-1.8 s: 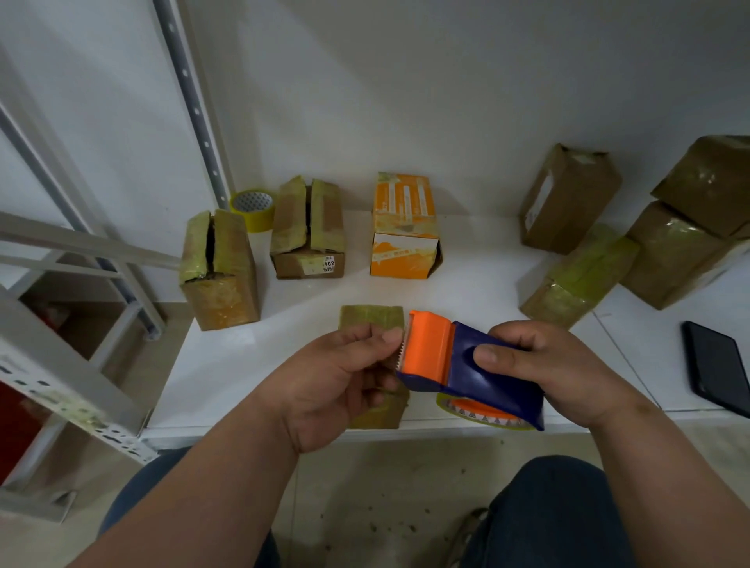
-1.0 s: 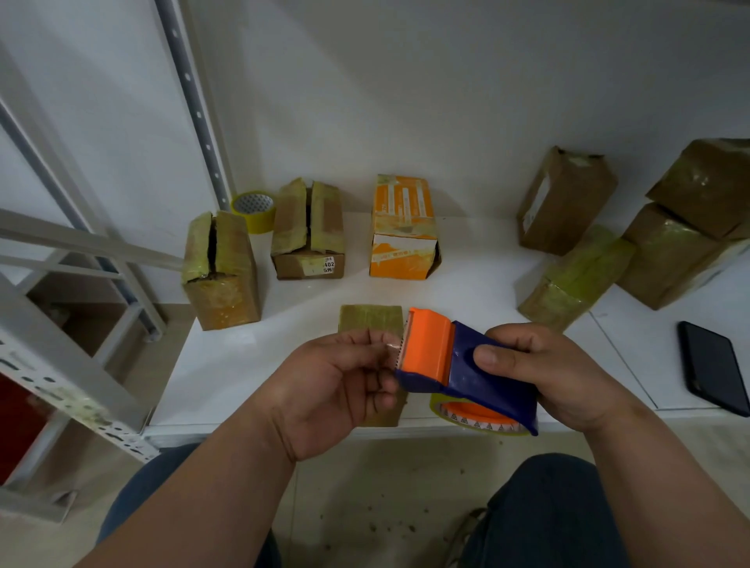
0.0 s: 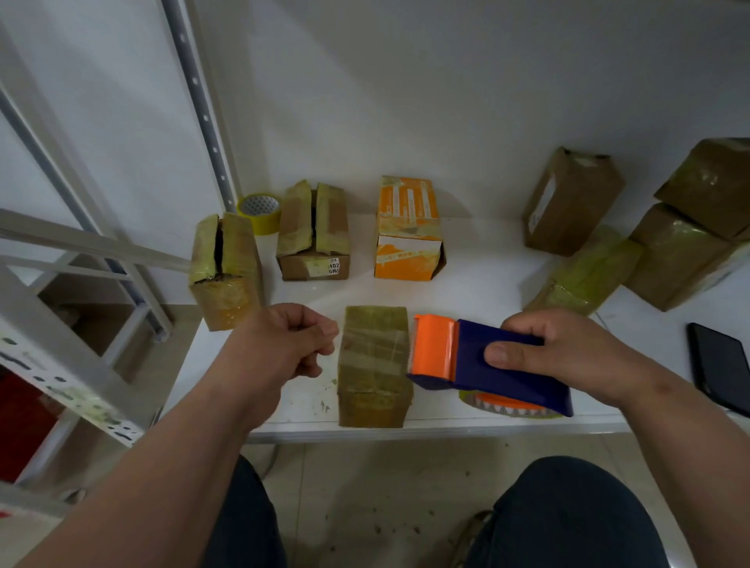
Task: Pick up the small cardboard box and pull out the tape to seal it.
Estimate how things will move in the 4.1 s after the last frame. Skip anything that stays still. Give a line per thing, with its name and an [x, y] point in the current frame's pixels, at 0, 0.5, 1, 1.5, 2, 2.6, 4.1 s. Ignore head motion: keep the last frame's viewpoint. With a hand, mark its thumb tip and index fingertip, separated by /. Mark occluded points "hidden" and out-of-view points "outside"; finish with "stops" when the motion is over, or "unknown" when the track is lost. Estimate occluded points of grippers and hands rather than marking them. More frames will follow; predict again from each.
blue and orange tape dispenser: [486, 362] [505, 363] [500, 364] [484, 377] [482, 382] [494, 383] [490, 377]
left hand: [331, 324]/[333, 330] [315, 337]/[316, 342] [324, 355]/[328, 365] [333, 370]/[338, 382] [323, 388]/[329, 369] [406, 393]/[385, 320] [414, 393]/[383, 322]
right hand: [482, 350]/[492, 359] [490, 346]/[509, 359] [476, 344]/[490, 350] [462, 357]/[474, 365] [462, 365]/[476, 373] [477, 363]/[488, 377] [463, 346]/[478, 368]

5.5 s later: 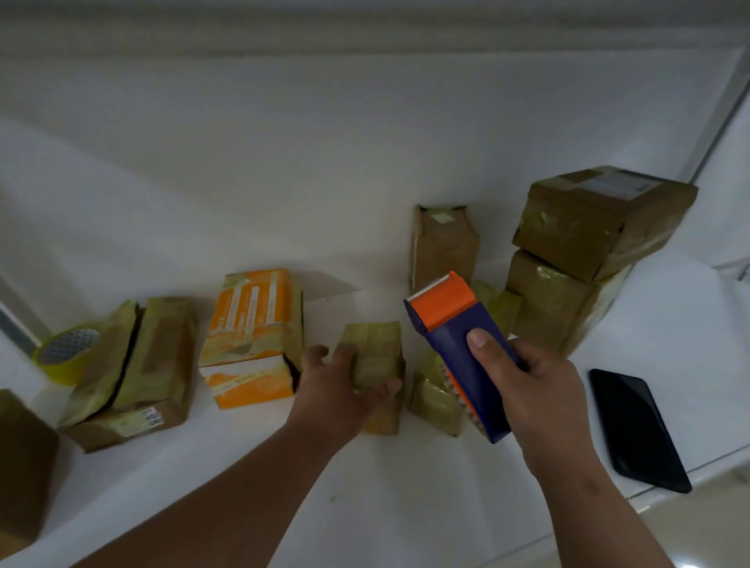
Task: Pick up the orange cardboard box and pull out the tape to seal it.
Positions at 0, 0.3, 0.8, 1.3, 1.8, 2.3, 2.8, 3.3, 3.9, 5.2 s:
blue and orange tape dispenser: [462, 355] [483, 325] [447, 323] [414, 363] [323, 483] [253, 526] [237, 529] [264, 503] [249, 516] outside
small taped brown cardboard box: [373, 372] [396, 335] stops
orange printed cardboard box: [252, 337] [252, 337] [252, 337] [261, 347] outside outside outside outside outside outside
left hand: [396, 380]/[352, 343] [419, 346]/[375, 327] [323, 332]/[273, 295] [295, 372]/[261, 328] outside outside outside outside/[56, 545] outside/[34, 541] outside/[18, 536]
right hand: [467, 330]/[476, 372] [497, 307]/[501, 345] [447, 309]/[474, 348] [395, 387]/[433, 385] [302, 521]/[362, 505] outside/[298, 537] outside/[288, 526] [245, 539]/[303, 504] [226, 558]/[292, 497] outside

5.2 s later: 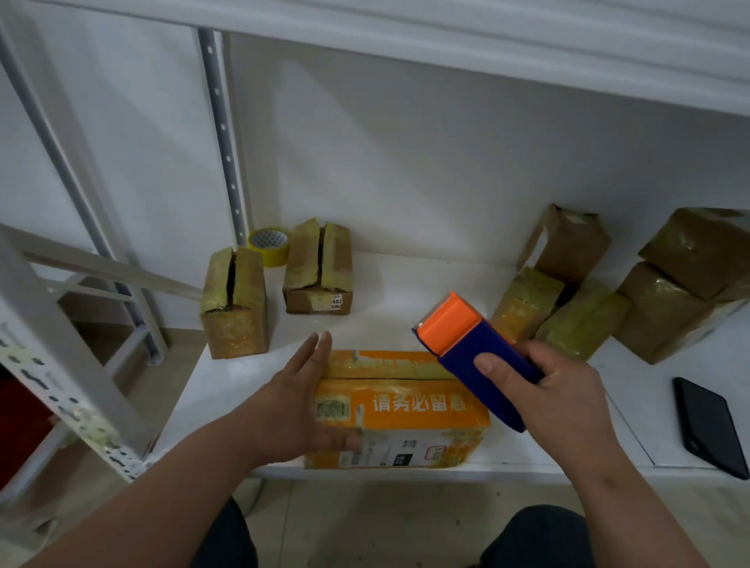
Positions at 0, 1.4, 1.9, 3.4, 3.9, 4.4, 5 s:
blue and orange tape dispenser: [471, 356] [381, 364] [449, 363] [434, 363] [437, 368] stops
left hand: [368, 438]/[326, 327] [301, 319]/[308, 293] [249, 341]/[252, 313] [294, 381]/[277, 369] [285, 386]/[280, 367] [365, 418]/[317, 330] [391, 433]/[358, 340]
right hand: [483, 359]/[492, 362] [382, 357]/[404, 364] [444, 359]/[456, 361] [391, 347]/[435, 357] [390, 357]/[435, 361] [392, 358]/[437, 362] [398, 356]/[439, 358]

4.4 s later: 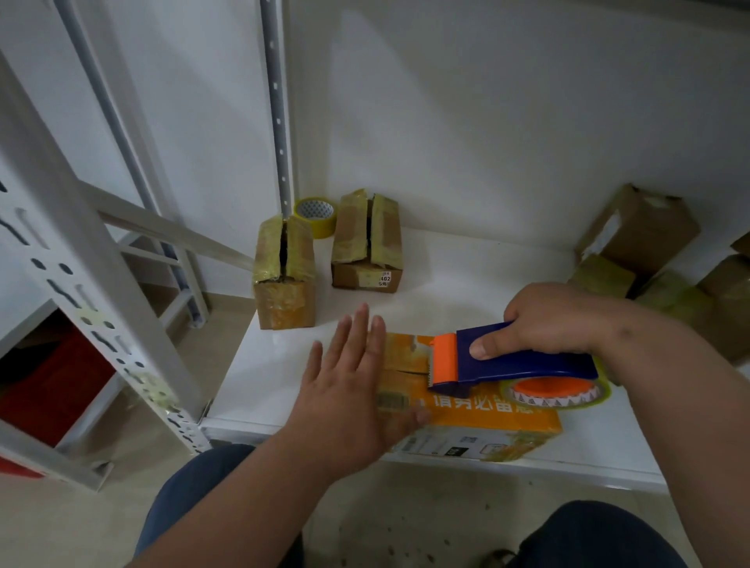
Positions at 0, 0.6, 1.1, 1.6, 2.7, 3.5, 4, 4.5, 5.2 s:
blue and orange tape dispenser: [516, 365] [515, 359] [642, 361] [664, 387] [614, 427] [644, 393] [629, 375] [618, 414] [619, 378]
orange printed cardboard box: [457, 401] [456, 401] [469, 397] [474, 398] [458, 386] [441, 386] [454, 390] [479, 418] [456, 393]
left hand: [432, 407]/[380, 309] [454, 424]/[418, 323] [461, 430]/[418, 319] [466, 431]/[456, 345] [524, 435]/[522, 350] [484, 431]/[503, 370] [487, 409]/[476, 334] [553, 343]/[529, 350] [531, 465]/[515, 372]
right hand: [463, 347]/[508, 354] [469, 345]/[509, 350] [608, 345]/[634, 352] [610, 370]/[653, 377] [578, 393]/[588, 414] [627, 362]/[634, 379] [651, 361]/[629, 376] [655, 421]/[645, 433] [649, 372]/[619, 384]

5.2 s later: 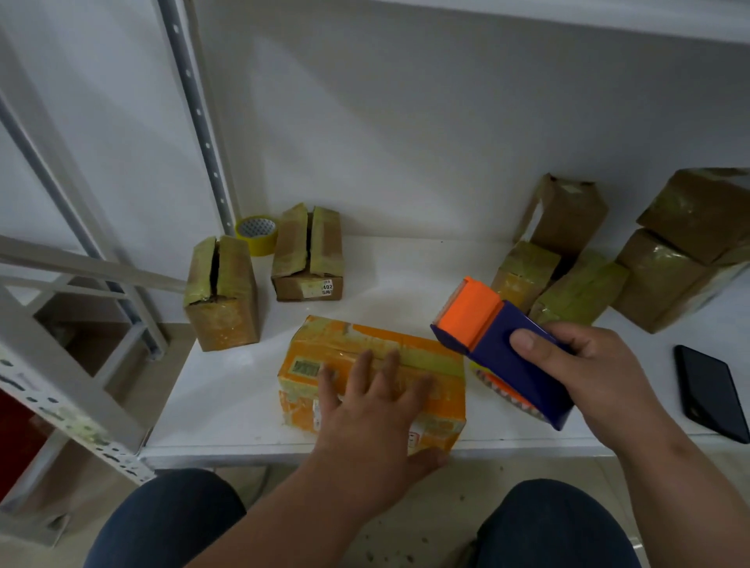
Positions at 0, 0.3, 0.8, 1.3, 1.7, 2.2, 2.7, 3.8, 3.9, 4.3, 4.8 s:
blue and orange tape dispenser: [504, 349] [491, 354] [499, 347] [458, 367] [444, 386] [441, 413] [450, 450] [542, 388] [547, 378] [537, 377] [518, 387]
orange printed cardboard box: [373, 384] [373, 378] [373, 369] [385, 370] stops
left hand: [450, 443]/[433, 358] [472, 423]/[413, 378] [458, 423]/[433, 365] [373, 399]/[385, 354] [366, 375]/[384, 354] [375, 362]/[379, 386] [387, 367]/[388, 398] [326, 374]/[328, 382] [327, 373]/[329, 380] [333, 381]/[336, 388] [340, 399]/[346, 407]
right hand: [517, 339]/[512, 355] [506, 346]/[504, 359] [499, 331]/[520, 358] [458, 386]/[491, 386] [440, 417]/[475, 403] [443, 446]/[472, 425] [477, 471]/[471, 416] [511, 361]/[537, 382] [513, 345]/[545, 371] [504, 352]/[532, 369] [488, 374]/[511, 378]

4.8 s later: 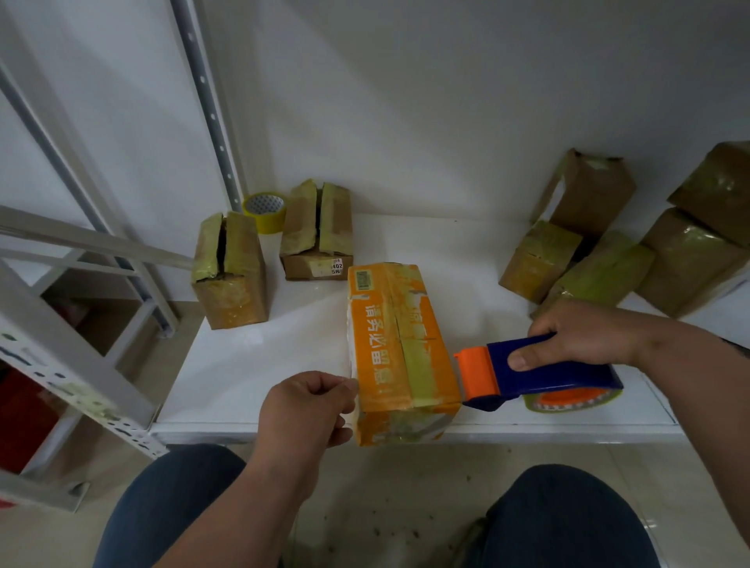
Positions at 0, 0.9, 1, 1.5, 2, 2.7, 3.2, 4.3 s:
blue and orange tape dispenser: [537, 372] [517, 395] [514, 394] [545, 403] [533, 395] [518, 399] [516, 399] [552, 363]
orange printed cardboard box: [400, 353] [400, 353] [400, 353] [399, 350] [402, 348] [399, 347] [395, 345] [390, 375]
left hand: [350, 381]/[356, 389] [385, 353]/[368, 300] [441, 414]/[426, 324] [434, 416]/[426, 330] [439, 415]/[445, 342] [440, 416]/[447, 346] [458, 392]/[431, 342] [312, 355]/[367, 303]
right hand: [506, 358]/[529, 363] [498, 375]/[507, 386] [494, 371]/[506, 383] [523, 382]/[544, 395] [498, 380]/[539, 385] [461, 375]/[494, 376] [462, 375]/[505, 370] [554, 337]/[579, 379]

